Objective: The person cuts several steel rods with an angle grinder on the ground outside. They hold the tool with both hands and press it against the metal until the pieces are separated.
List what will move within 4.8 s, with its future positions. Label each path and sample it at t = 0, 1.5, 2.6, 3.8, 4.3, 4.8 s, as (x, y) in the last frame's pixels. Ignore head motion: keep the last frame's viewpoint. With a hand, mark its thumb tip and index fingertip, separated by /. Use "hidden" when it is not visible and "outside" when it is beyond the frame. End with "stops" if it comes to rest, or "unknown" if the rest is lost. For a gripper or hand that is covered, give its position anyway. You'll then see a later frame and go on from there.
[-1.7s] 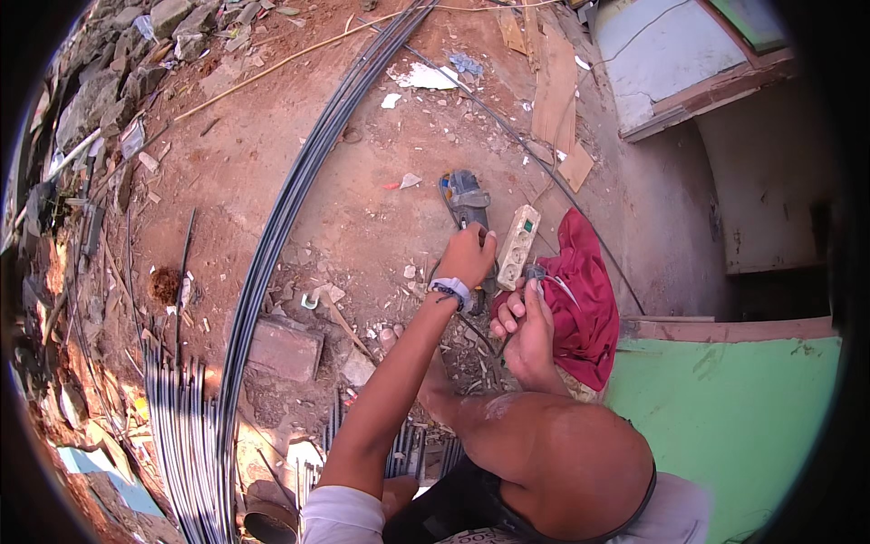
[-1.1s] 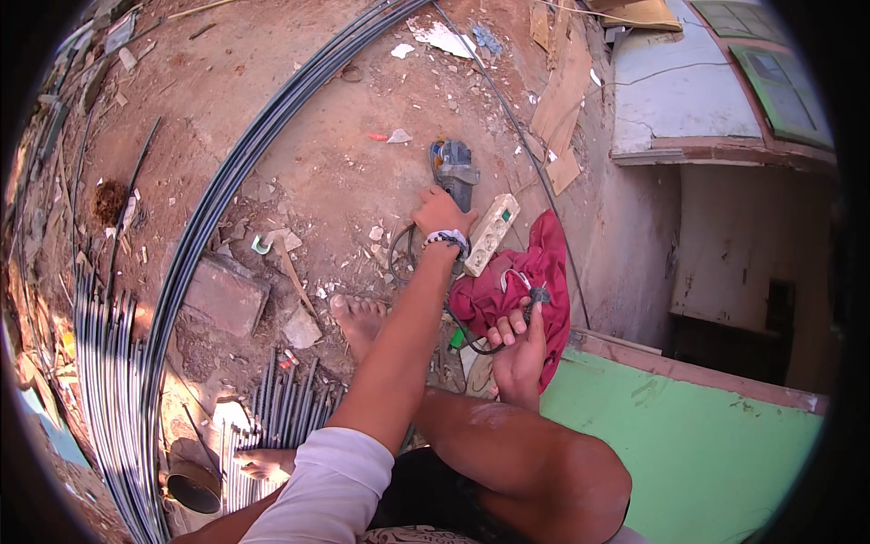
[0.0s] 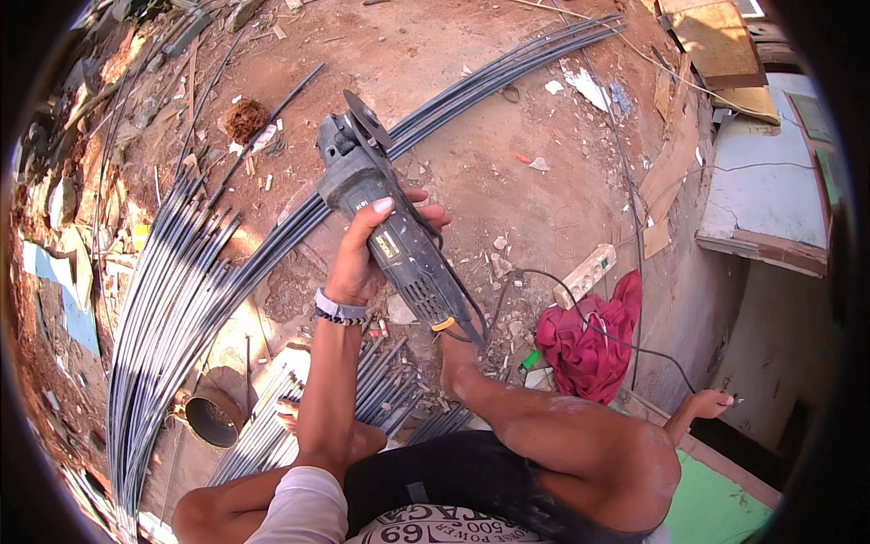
grey angle grinder: (387, 218) (214, 391) (105, 224) (105, 271) (101, 264) (102, 240)
black power plug with cord: (731, 400) (569, 290) (572, 288) (580, 277) (578, 280) (573, 272)
left hand: (388, 201)/(422, 195) (209, 431)/(188, 394) (73, 380)/(151, 324) (75, 365)/(144, 316) (79, 325)/(146, 298) (79, 276)/(148, 273)
right hand: (676, 348)/(667, 353) (570, 292)/(579, 297) (572, 291)/(584, 294) (583, 285)/(589, 284) (584, 292)/(592, 288) (576, 277)/(583, 276)

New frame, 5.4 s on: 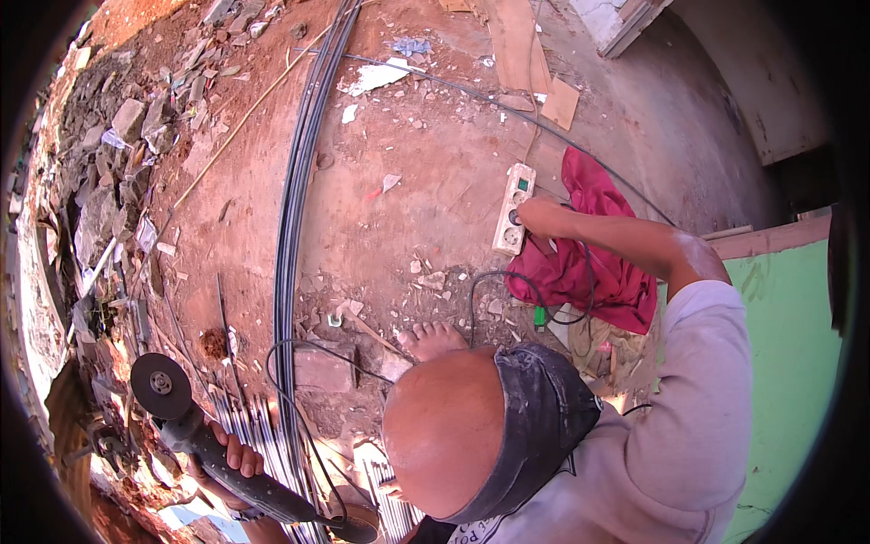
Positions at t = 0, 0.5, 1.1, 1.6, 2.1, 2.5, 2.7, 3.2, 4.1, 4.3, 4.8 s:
grey angle grinder: (207, 446) (228, 438) (304, 328) (430, 161) (411, 184) (413, 184) (410, 184) stops
single steel rod: (544, 128) (544, 128) (544, 128) (544, 128) (544, 128) (544, 128) (544, 128) (537, 117) (566, 70) (613, 70) (552, 7)
bundle of long steel rods: (283, 313) (283, 313) (283, 313) (283, 313) (283, 313) (288, 339) (285, 325) (292, 321) (294, 331) (299, 326) (288, 364)
left hand: (187, 450)/(216, 439) (198, 434)/(230, 422) (362, 313)/(368, 291) (471, 340)/(464, 323) (329, 388)/(311, 369) (306, 402)/(285, 401) (301, 406)/(284, 407) (307, 406)/(292, 409) (308, 416)/(292, 418) (312, 411)/(298, 414) (306, 408)/(289, 411)
right hand: (535, 228)/(533, 221) (523, 224)/(528, 217) (391, 357)/(382, 333) (478, 145)/(483, 125) (435, 208)/(447, 181) (423, 216)/(445, 184) (428, 208)/(441, 190) (580, 149)/(585, 132) (636, 100)/(642, 101) (707, 111)/(710, 109) (709, 57)/(711, 55)

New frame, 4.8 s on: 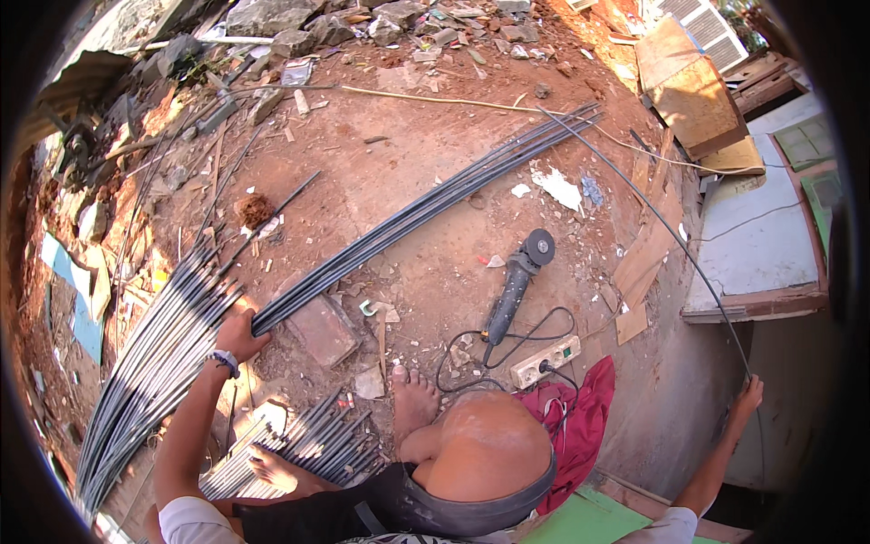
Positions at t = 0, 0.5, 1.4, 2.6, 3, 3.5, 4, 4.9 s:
single steel rod: (693, 261) (494, 221) (371, 259) (218, 342) (229, 347) (231, 338) (230, 330) (485, 461)
bundle of long steel rods: (299, 294) (279, 314) (279, 314) (258, 330) (260, 330) (256, 330) (263, 327) (279, 290)
left hand: (272, 336)/(254, 322) (193, 328)/(167, 246) (230, 385)/(225, 390) (222, 366)/(219, 357) (196, 434)/(190, 414) (223, 368)/(204, 349) (232, 367)/(216, 351) (222, 352)/(210, 346)
right hand: (748, 380)/(750, 379) (613, 232)/(642, 237) (505, 178)/(513, 165) (305, 296)/(294, 289) (303, 296)/(296, 286) (304, 291)/(300, 282) (309, 297)/(300, 290) (509, 409)/(512, 401)

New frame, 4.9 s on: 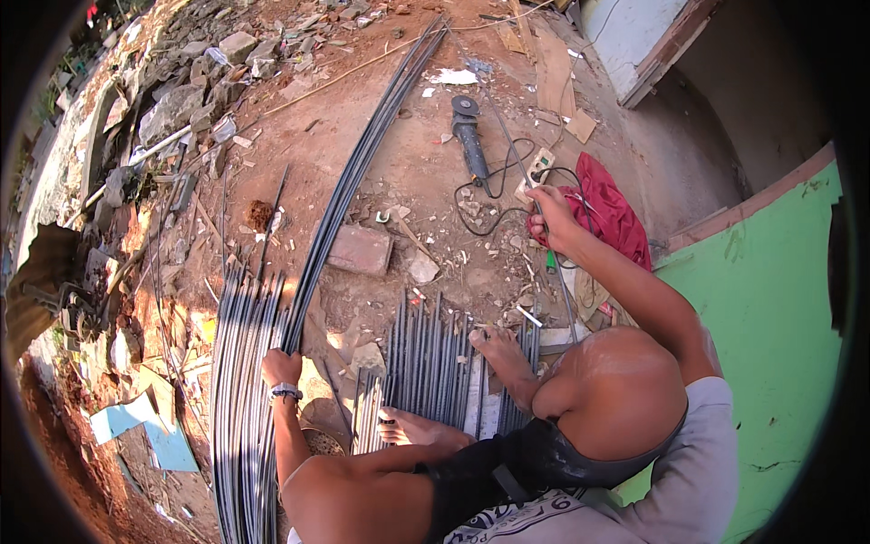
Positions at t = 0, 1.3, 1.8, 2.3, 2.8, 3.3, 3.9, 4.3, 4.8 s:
grey angle grinder: (469, 139) (469, 139) (469, 139) (483, 134) (468, 141) (338, 260) (362, 312) (366, 303) (370, 301)
single steel rod: (540, 211) (654, 273) (639, 189) hidden hidden hidden hidden hidden hidden
bundle of long steel rods: (313, 265) (317, 247) (317, 273) (318, 277) (307, 307) (303, 305) (281, 332) stops
left hand: (297, 353)/(283, 358) (289, 358)/(274, 364) (297, 357)/(283, 363) (305, 349)/(296, 354) (309, 350)/(301, 356) (306, 345)/(292, 347) (424, 367)/(387, 345) (429, 358)/(400, 347) (423, 368)/(406, 347)
right hand: (533, 196)/(532, 195) (649, 391)/(641, 407) (632, 384)/(632, 388) (488, 156)/(501, 149) (478, 160)/(479, 158) (360, 275)/(349, 264) (379, 305)/(368, 296) (385, 297)/(374, 289) (384, 316)/(375, 294)

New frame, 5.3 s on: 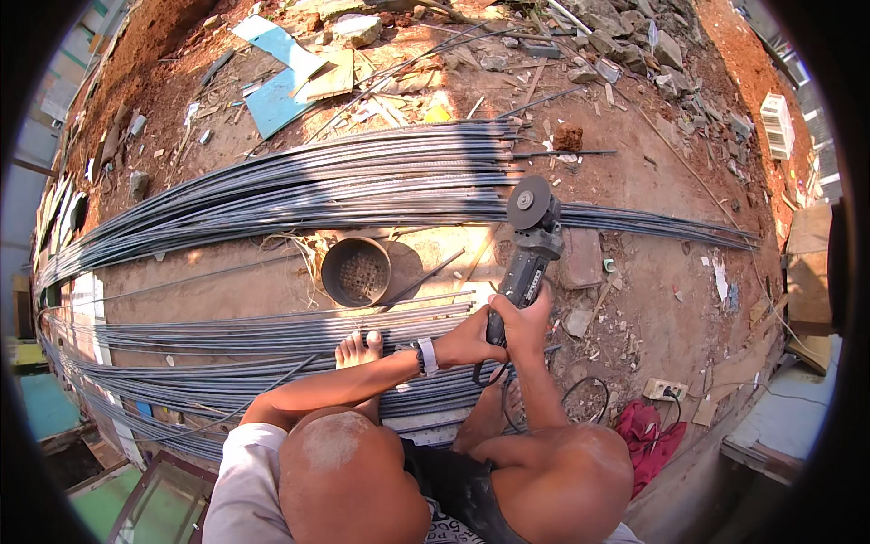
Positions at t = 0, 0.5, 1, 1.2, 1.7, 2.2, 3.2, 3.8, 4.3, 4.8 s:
grey angle grinder: (525, 265) (498, 260) (459, 259) (464, 246) (453, 239) (455, 226) stops
bundle of long steel rods: (500, 209) (500, 209) (500, 209) (500, 209) (521, 208) stops
left hand: (511, 355)/(508, 312) (484, 365)/(500, 343) (455, 367)/(478, 352) (434, 333)/(439, 323) (398, 239)/(398, 191) (396, 224)/(387, 206) (386, 221)/(386, 206) stops
right hand: (496, 295)/(516, 279) (474, 313)/(489, 297) (444, 330)/(467, 313) (452, 307)/(480, 288) (435, 300)/(464, 282) (427, 286)/(458, 277) stops

